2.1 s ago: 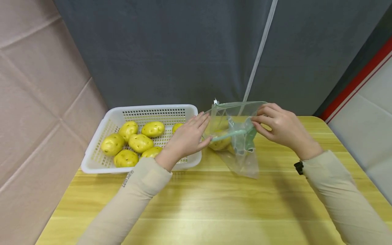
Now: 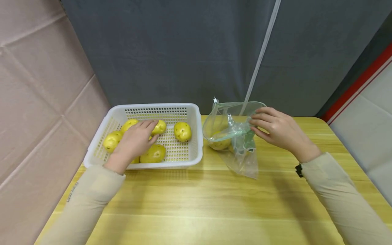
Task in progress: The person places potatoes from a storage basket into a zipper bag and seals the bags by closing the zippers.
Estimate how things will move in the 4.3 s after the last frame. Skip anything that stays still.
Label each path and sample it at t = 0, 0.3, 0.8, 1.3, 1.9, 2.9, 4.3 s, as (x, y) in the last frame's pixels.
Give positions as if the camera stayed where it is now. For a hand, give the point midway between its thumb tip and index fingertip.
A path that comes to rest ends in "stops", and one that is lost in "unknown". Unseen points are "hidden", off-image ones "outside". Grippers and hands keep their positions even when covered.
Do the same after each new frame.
yellow potato: (113, 142) (113, 142) (113, 142) (117, 140) (118, 140) (130, 128) (159, 122)

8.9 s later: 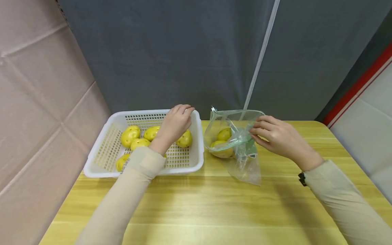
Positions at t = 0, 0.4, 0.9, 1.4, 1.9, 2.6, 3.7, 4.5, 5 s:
yellow potato: (184, 138) (184, 138) (184, 138) (184, 138) (184, 139) (185, 139) (187, 130) (194, 111) (201, 101)
left hand: (190, 112) (188, 120) (190, 130) (189, 138) (187, 141) (187, 138) (186, 132) (193, 112) (199, 106)

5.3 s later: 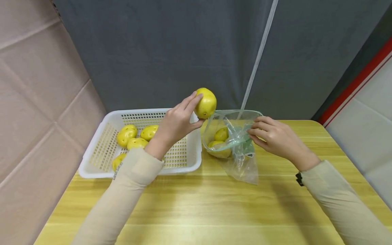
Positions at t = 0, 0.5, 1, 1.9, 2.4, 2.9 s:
yellow potato: (205, 103) (223, 117) (227, 130) (217, 136) stops
left hand: (203, 108) (220, 122) (226, 134) (218, 129) (201, 122) (183, 114)

